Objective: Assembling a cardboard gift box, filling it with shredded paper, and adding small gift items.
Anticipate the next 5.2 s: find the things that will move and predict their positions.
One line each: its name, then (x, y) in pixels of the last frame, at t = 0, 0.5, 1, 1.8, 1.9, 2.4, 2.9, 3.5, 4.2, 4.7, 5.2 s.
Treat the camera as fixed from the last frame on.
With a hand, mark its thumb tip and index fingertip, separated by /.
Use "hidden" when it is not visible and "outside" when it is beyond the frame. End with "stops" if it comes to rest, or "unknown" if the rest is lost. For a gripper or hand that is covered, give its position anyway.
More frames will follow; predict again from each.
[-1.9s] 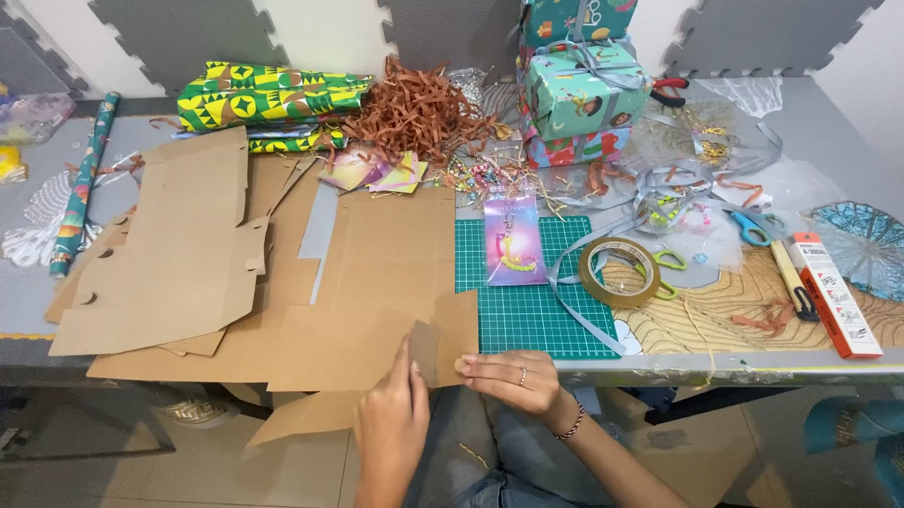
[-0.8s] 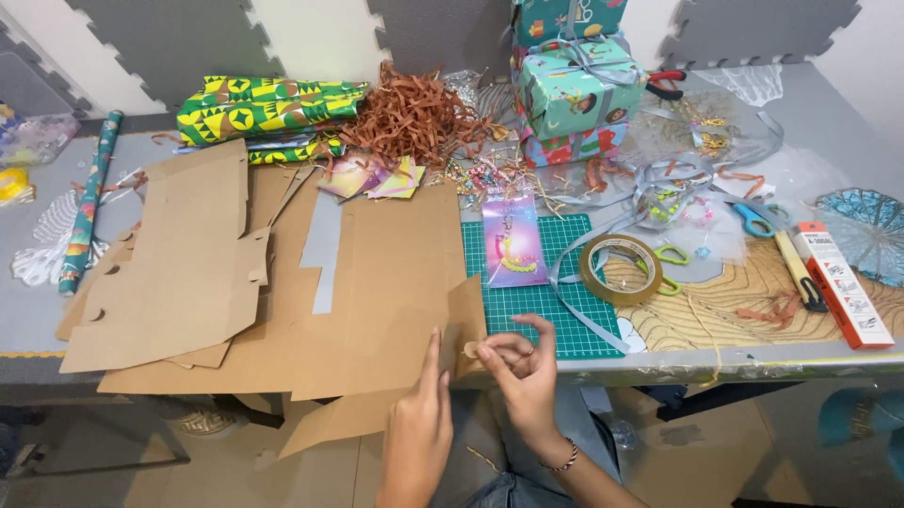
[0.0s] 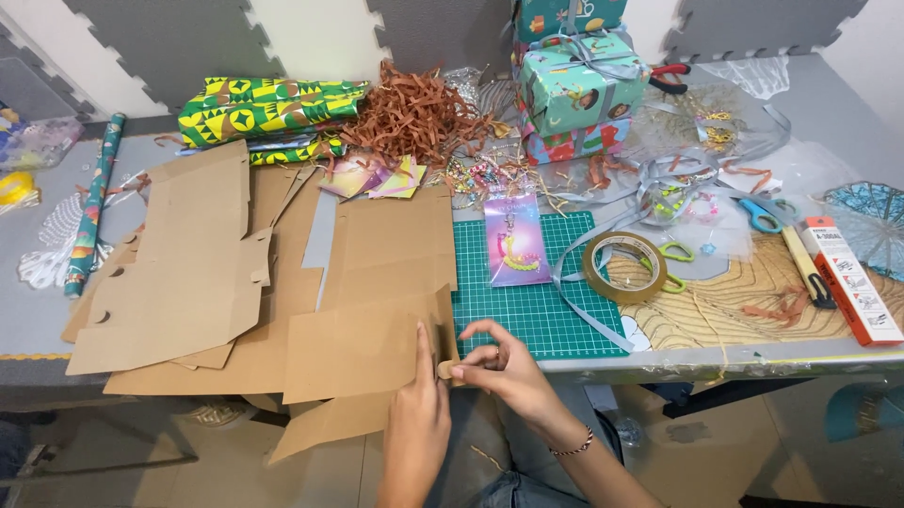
brown cardboard box blank: (379, 322) (383, 320) (386, 322) (387, 318) (387, 319) (393, 308) (392, 307) (388, 308) (380, 310) (376, 309) (378, 317)
left hand: (445, 379)/(418, 324) (449, 378)/(440, 325) (458, 383)/(445, 327) (447, 373)/(443, 333) (447, 371)/(436, 337) (444, 357)/(443, 374) (443, 354)/(445, 364) (437, 358)/(449, 353) (436, 360)/(444, 348) (432, 357)/(441, 342) (435, 372)/(442, 342)
right hand: (453, 371)/(459, 340) (452, 369)/(460, 340) (452, 369)/(459, 342) (456, 367)/(469, 337) (457, 363)/(469, 336) (453, 365)/(467, 338) (453, 366)/(460, 347) (452, 365)/(461, 342) (450, 364)/(456, 345) (454, 357)/(451, 370) (458, 359)/(457, 376)

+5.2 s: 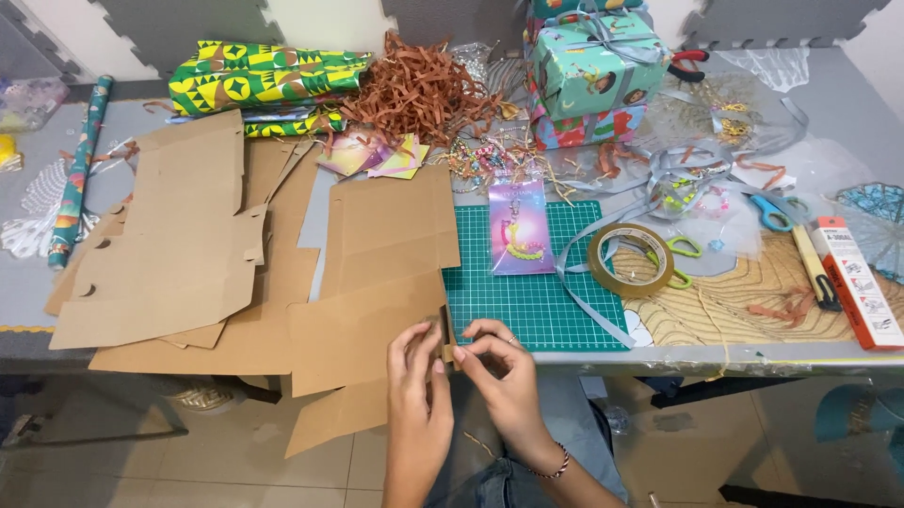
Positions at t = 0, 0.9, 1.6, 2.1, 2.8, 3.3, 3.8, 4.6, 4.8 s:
brown cardboard box blank: (377, 302) (372, 300) (390, 288) (363, 290) (375, 285) (376, 280) (379, 283) (383, 277) (384, 274)
purple keychain packet: (521, 229) (521, 229) (521, 229) (521, 229) (521, 229) (521, 229) (521, 229) (571, 225) (577, 220)
left hand: (435, 361)/(443, 330) (430, 370)/(433, 341) (423, 386)/(448, 333) (361, 405)/(412, 362) (406, 354)/(431, 309) (412, 312)/(436, 304) (475, 320)/(442, 283) (460, 328)/(449, 308) (458, 327)/(449, 313)
right hand: (459, 349)/(457, 365) (475, 336)/(464, 330) (470, 322)/(453, 305) (452, 289)/(449, 280) (435, 313)/(421, 293) (459, 317)/(449, 302) (483, 310)/(471, 289) (499, 267)/(489, 253) (524, 250)/(532, 219)

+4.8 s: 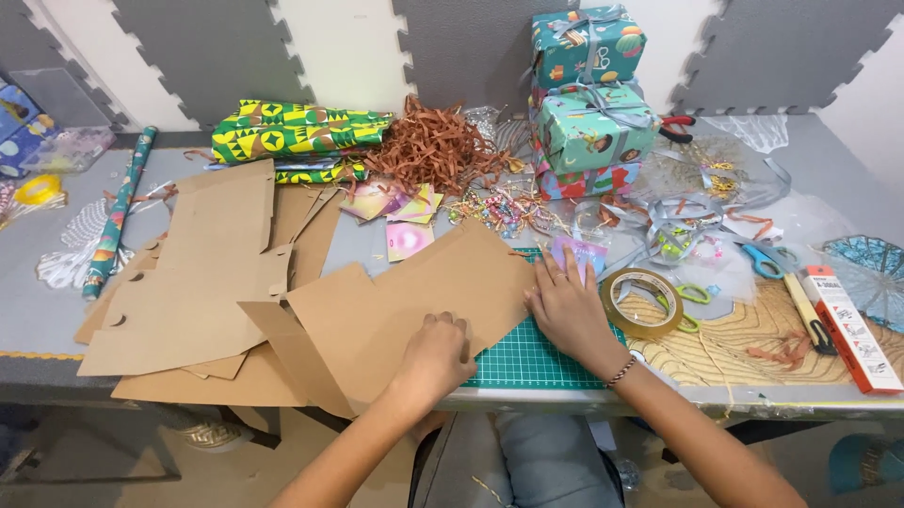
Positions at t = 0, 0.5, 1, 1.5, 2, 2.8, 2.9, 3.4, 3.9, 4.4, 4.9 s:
brown cardboard box blank: (395, 310) (386, 302) (393, 302) (402, 299) (373, 339) (421, 291) (449, 293) (528, 311) (465, 303) (451, 302) (452, 294)
left hand: (464, 363)/(456, 350) (432, 312)/(439, 307) (450, 302)/(453, 302) (489, 312)/(496, 290) (449, 291)/(472, 272) (529, 355)/(542, 343) (551, 375)/(563, 353) (617, 423)/(630, 384) (474, 325)/(497, 308) (463, 324)/(466, 313) (499, 309)/(491, 274)
right hand: (528, 291)/(535, 262) (534, 295)/(549, 269) (460, 353)/(435, 346) (445, 358)/(453, 363) (410, 406)/(416, 412) (449, 417)/(458, 434) (458, 443)/(467, 458) (508, 503)/outside (503, 411)/(493, 408) (502, 392)/(496, 386) (496, 387)/(491, 387)

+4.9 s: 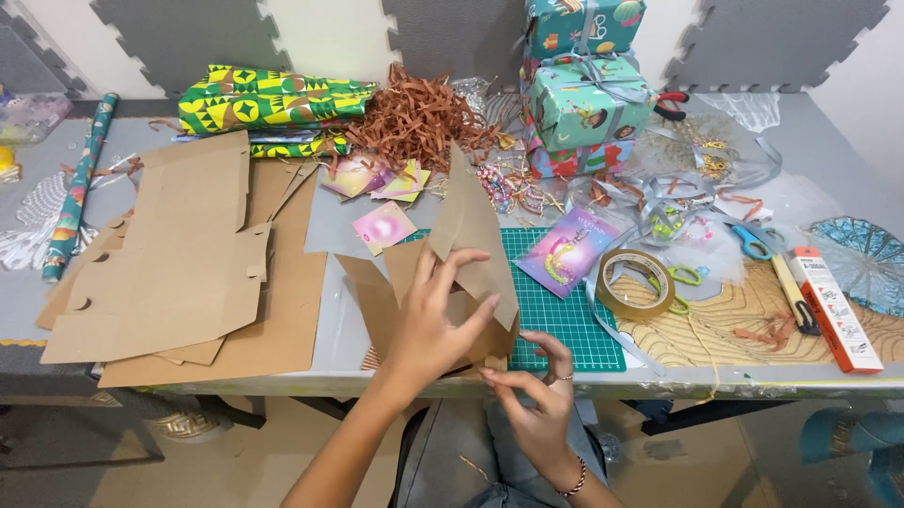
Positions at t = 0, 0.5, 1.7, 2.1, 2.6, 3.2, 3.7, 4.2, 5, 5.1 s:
brown cardboard box blank: (446, 279) (428, 270) (451, 275) (446, 275) (442, 281) (405, 323) (408, 322) (424, 312) (429, 302) (441, 299)
left hand: (497, 296)/(488, 259) (506, 239)/(525, 248) (495, 297)/(482, 300) (497, 294)/(491, 307) (486, 326)/(486, 321) (464, 376)/(472, 359) (464, 383)/(480, 375) (464, 380)/(483, 359) (496, 359)/(503, 331) (500, 358)/(509, 318)
right hand: (491, 375)/(487, 375) (485, 365)/(479, 366) (473, 364)/(474, 366) (475, 361)/(479, 366) (489, 368)/(494, 375) (480, 383)/(485, 385) (486, 383)/(480, 386) (487, 375)/(483, 372) (485, 425)/(509, 398) (454, 429)/(493, 403)

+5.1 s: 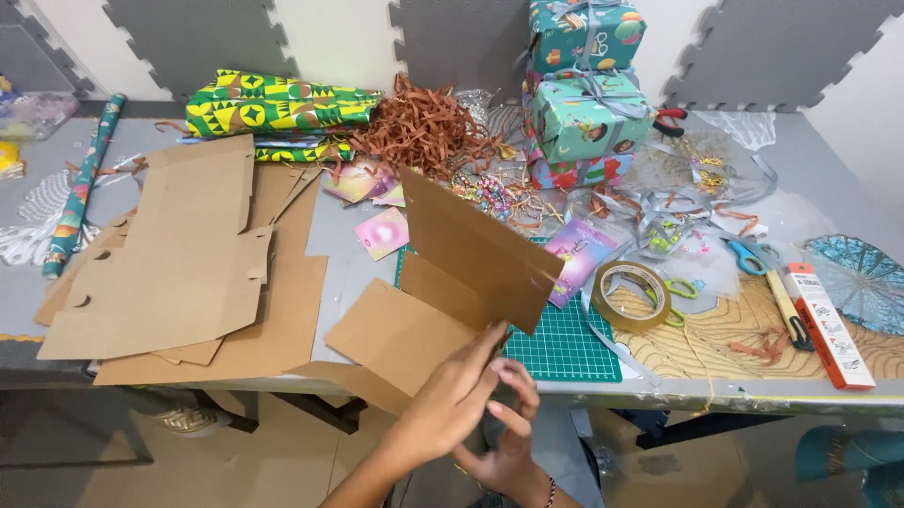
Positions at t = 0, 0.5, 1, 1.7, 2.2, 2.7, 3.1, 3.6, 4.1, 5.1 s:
brown cardboard box blank: (441, 303) (410, 285) (419, 295) (380, 316) (388, 310) (382, 305) (384, 299) (381, 305) (386, 309) (383, 312)
left hand: (497, 363)/(507, 324) (303, 355)/(344, 320) (408, 409)/(430, 395) (465, 417)/(473, 401) (438, 355)/(475, 332) (438, 353)/(477, 334) (434, 352)/(472, 334) (458, 352)/(473, 353) (462, 363)/(476, 359) (469, 358)/(468, 350)
right hand: (450, 432)/(490, 406) (475, 360)/(496, 342) (484, 399)/(480, 401) (470, 354)/(470, 349) (481, 434)/(474, 409) (489, 386)/(480, 391) (472, 390)/(466, 391) (480, 376)/(478, 373) (482, 371)/(478, 372) (475, 368)/(483, 376)

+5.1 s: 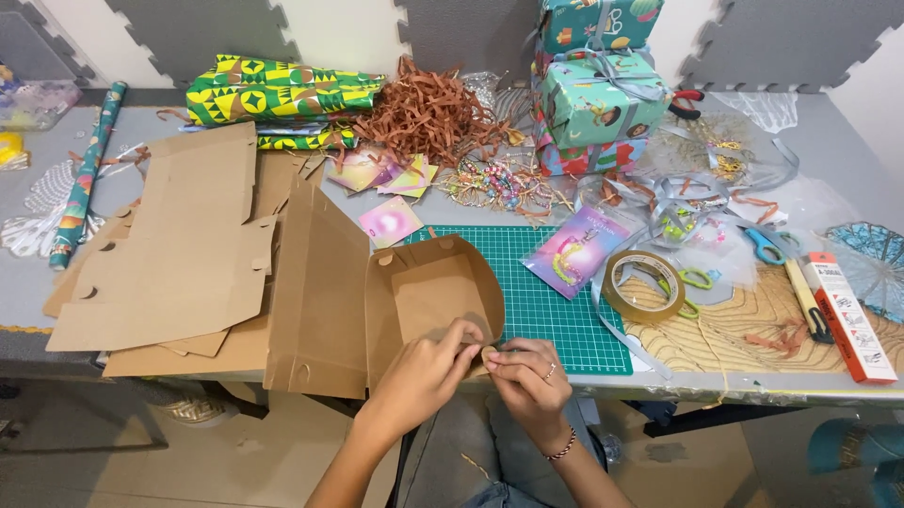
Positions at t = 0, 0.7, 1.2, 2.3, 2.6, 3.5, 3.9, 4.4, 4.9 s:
brown cardboard box blank: (387, 303) (384, 304) (386, 301) (383, 293) (387, 298) (393, 283) (390, 279) (436, 270) (453, 272)
left hand: (475, 350)/(474, 342) (465, 337)/(467, 347) (474, 339)/(492, 339) (467, 346)/(477, 338) (397, 446)/(407, 439) (374, 338)/(378, 349) (388, 337)/(391, 349) (413, 311)/(418, 328) (407, 351)/(445, 335)
right hand: (481, 360)/(490, 368) (482, 362)/(486, 365) (498, 360)/(486, 353) (487, 341)/(485, 328) (487, 343)/(469, 322) (445, 373)/(439, 380) (457, 369)/(448, 372) (446, 376)/(447, 376) (460, 353)/(462, 357)

